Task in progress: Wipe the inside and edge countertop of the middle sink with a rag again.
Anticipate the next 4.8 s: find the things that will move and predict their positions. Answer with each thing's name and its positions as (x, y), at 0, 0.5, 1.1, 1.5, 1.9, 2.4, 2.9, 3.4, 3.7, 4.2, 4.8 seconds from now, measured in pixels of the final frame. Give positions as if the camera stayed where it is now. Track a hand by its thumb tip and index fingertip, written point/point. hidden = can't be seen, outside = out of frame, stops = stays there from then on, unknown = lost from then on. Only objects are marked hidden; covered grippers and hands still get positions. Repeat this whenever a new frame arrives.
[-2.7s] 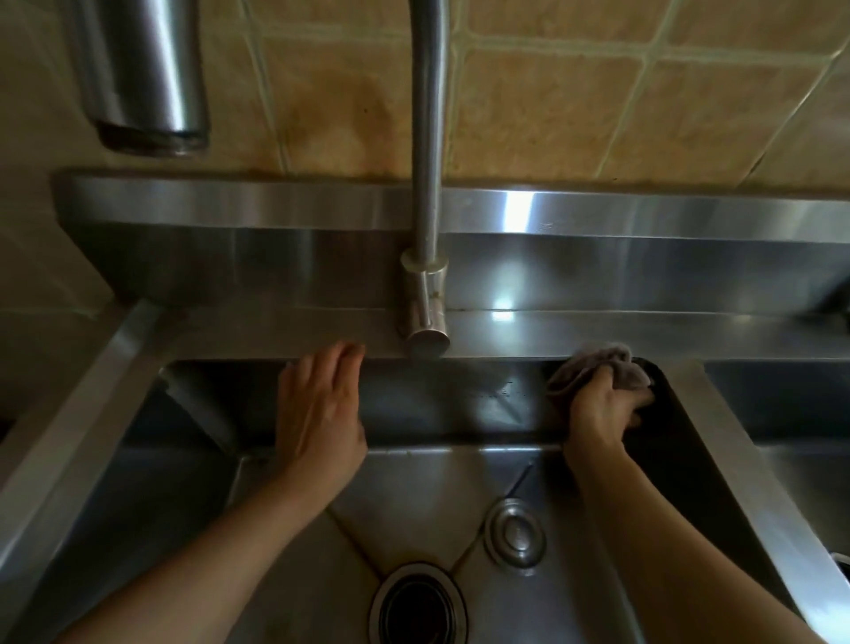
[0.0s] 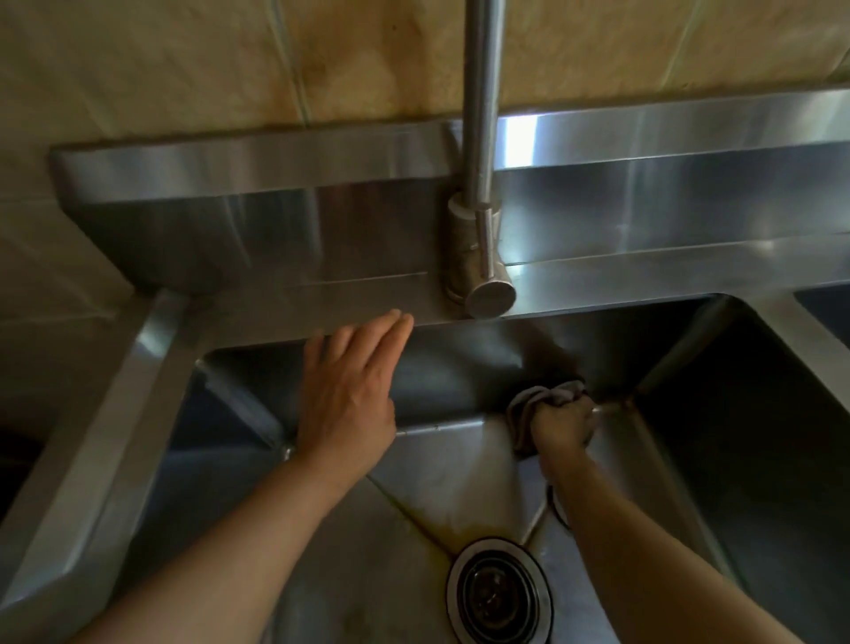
gray-brown rag: (542, 408) (388, 436) (299, 500) outside (302, 529) outside outside (353, 471) (432, 520) (505, 444) (436, 447)
left hand: (368, 401)/(401, 323) (246, 388)/(272, 305) (163, 431)/(162, 349) (139, 529)/(144, 459) (103, 600)/(117, 519) outside/(175, 534) outside/(296, 575) (323, 627)/(326, 546) (334, 615)/(344, 562) (374, 620)/(379, 547) outside/(326, 585)
right hand: (539, 399)/(564, 397) (377, 440)/(411, 413) (258, 543)/(281, 486) outside (273, 585)/(273, 517) outside outside (352, 512)/(316, 473) (441, 578)/(409, 544) (484, 478)/(481, 436) (428, 473)/(420, 427)

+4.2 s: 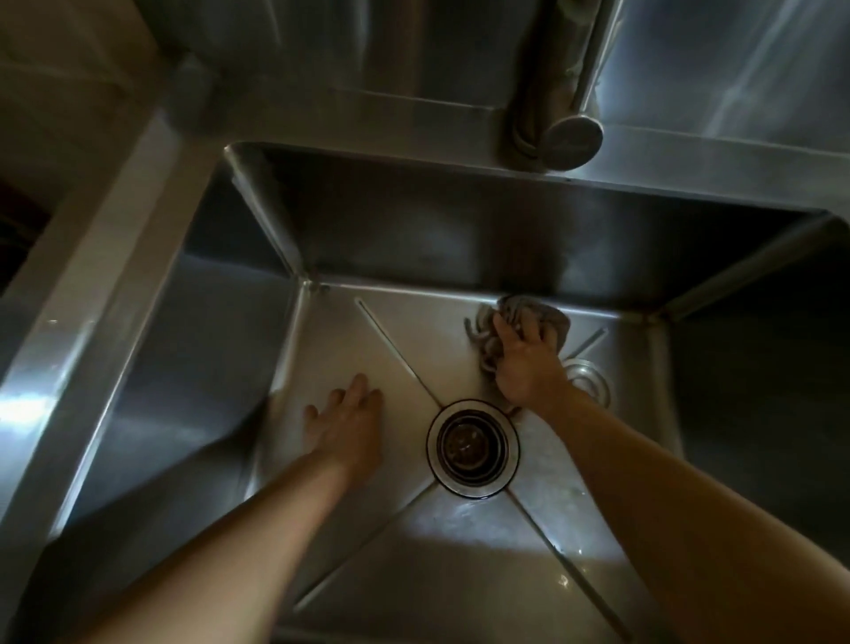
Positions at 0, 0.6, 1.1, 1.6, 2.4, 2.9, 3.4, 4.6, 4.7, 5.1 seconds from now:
gray-brown rag: (518, 329) (451, 315) (392, 536) (365, 394) (494, 584) (501, 425) (536, 454) (473, 514) (481, 497) (524, 543)
left hand: (365, 438)/(379, 386) (317, 448)/(327, 403) (306, 473)/(325, 421) (289, 465)/(287, 408) (366, 486)/(389, 435) (383, 447)/(400, 396) (369, 445)/(393, 399) (356, 490)/(382, 458) (350, 492)/(382, 448) (323, 470)/(355, 397)
right hand: (490, 353)/(495, 318) (438, 336)/(439, 293) (425, 602)/(383, 578) (365, 444)/(337, 400) outside/(495, 614) (492, 471)/(497, 396) (539, 474)/(538, 429) (488, 514)/(505, 479) (497, 503)/(508, 471) (550, 547)/(544, 492)

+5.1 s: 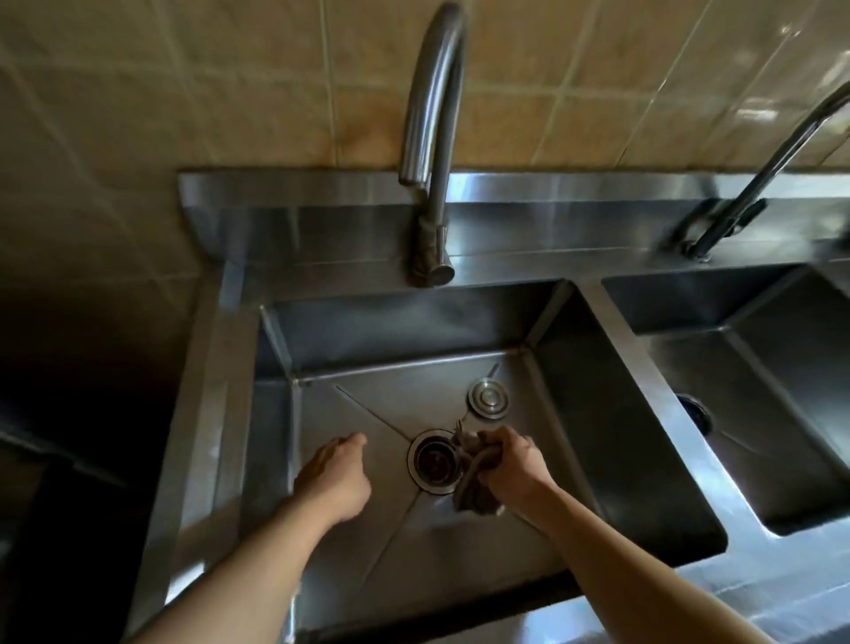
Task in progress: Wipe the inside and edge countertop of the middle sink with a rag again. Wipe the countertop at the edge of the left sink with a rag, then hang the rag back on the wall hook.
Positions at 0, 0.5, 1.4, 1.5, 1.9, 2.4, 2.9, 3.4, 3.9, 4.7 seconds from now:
gray-brown rag: (477, 471) (494, 438) (536, 481) (515, 481) (389, 399) (286, 313) (221, 273) (208, 311) (304, 273) (285, 289)
left hand: (358, 469)/(364, 426) (338, 456)/(332, 416) (383, 609)/(356, 560) (363, 594)/(339, 547) (282, 471)/(263, 428) (189, 351)/(182, 321) (211, 347)/(167, 305) (213, 362)/(164, 328) (200, 359)/(166, 307) (209, 361)/(184, 309)
right hand: (488, 465)/(480, 444) (498, 425)/(494, 402) (537, 478)/(538, 446) (520, 473)/(518, 428) (389, 395)/(406, 370) (284, 297)/(294, 266) (212, 275)/(229, 243) (202, 316)/(203, 286) (308, 273)/(309, 253) (282, 292)/(275, 281)

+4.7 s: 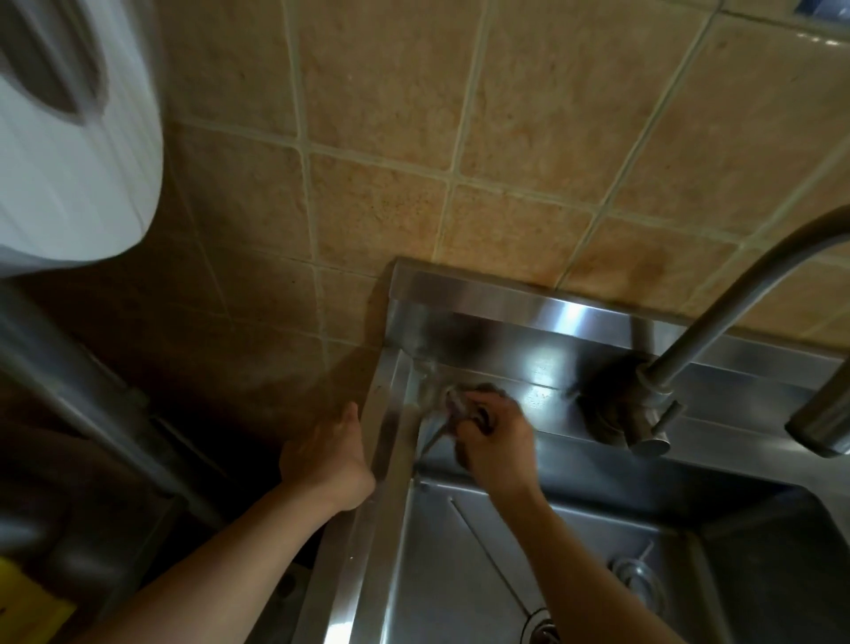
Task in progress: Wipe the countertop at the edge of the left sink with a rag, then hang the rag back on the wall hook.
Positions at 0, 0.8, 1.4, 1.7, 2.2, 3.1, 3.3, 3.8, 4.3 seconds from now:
gray-brown rag: (462, 413) (407, 392) (479, 436) (489, 436) (504, 474) (520, 377) (418, 355) (587, 387) (435, 356)
left hand: (365, 479)/(353, 403) (344, 473)/(332, 396) (399, 459)/(388, 398) (500, 487)/(485, 400) (495, 473)/(511, 441) (373, 451)/(368, 404) (364, 445)/(365, 400) (384, 445)/(372, 407) (366, 441)/(359, 408)
right hand: (457, 415)/(454, 402) (413, 404)/(403, 380) (482, 431)/(482, 429) (503, 432)/(480, 409) (528, 521)/(518, 410) (511, 391)/(521, 373) (407, 374)/(408, 358) (587, 400)/(594, 402) (423, 371)/(420, 354)

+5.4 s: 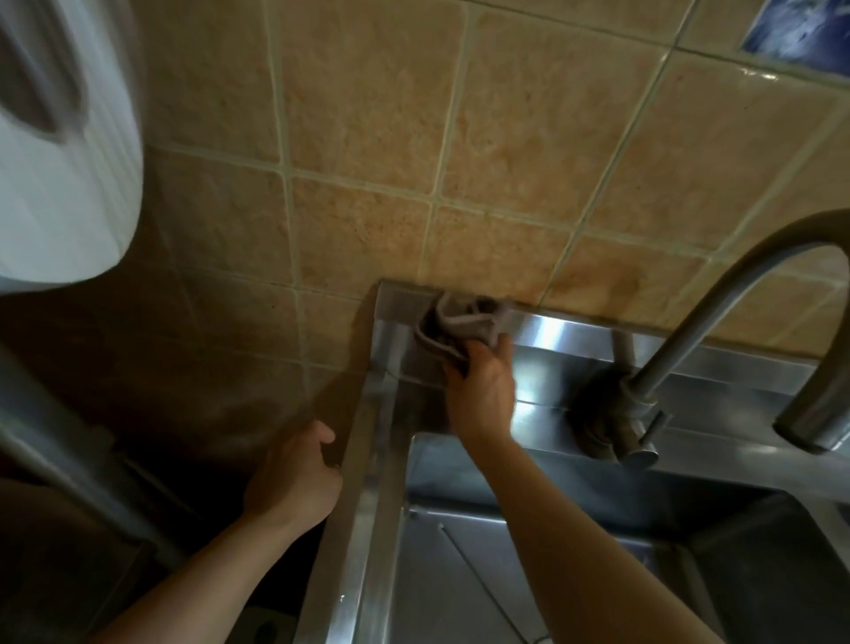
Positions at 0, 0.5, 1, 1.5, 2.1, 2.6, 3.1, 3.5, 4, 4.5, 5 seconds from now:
gray-brown rag: (461, 327) (535, 405) (391, 410) (351, 577) outside outside outside outside outside outside outside
left hand: (332, 462)/(329, 431) (348, 478)/(349, 455) (302, 509)/(306, 484) outside/(250, 605) outside outside outside outside outside outside outside
right hand: (457, 362)/(458, 335) (526, 424)/(532, 399) (390, 443)/(373, 412) (316, 627)/(304, 566) outside outside outside outside outside outside outside

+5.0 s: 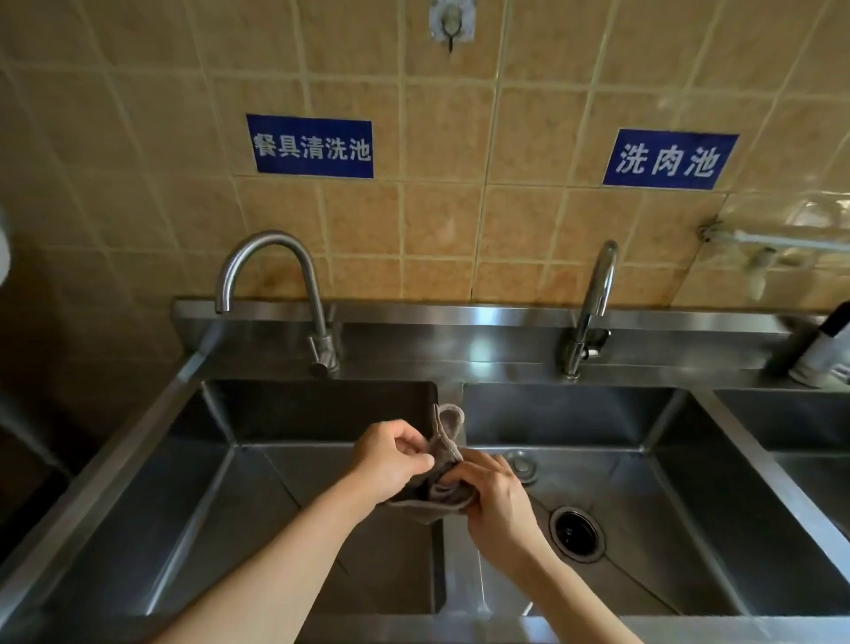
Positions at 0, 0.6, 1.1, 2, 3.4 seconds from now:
gray-brown rag: (437, 471) (368, 415) (384, 313) (421, 236) (464, 168)
left hand: (430, 458)/(428, 446) (375, 365)/(380, 363) (389, 253)/(392, 245) (428, 150)/(437, 142) (443, 42)/(442, 40)
right hand: (463, 495)/(441, 485) (399, 453)/(384, 427) (407, 354)/(408, 314) (445, 179)/(433, 183) (473, 89)/(464, 94)

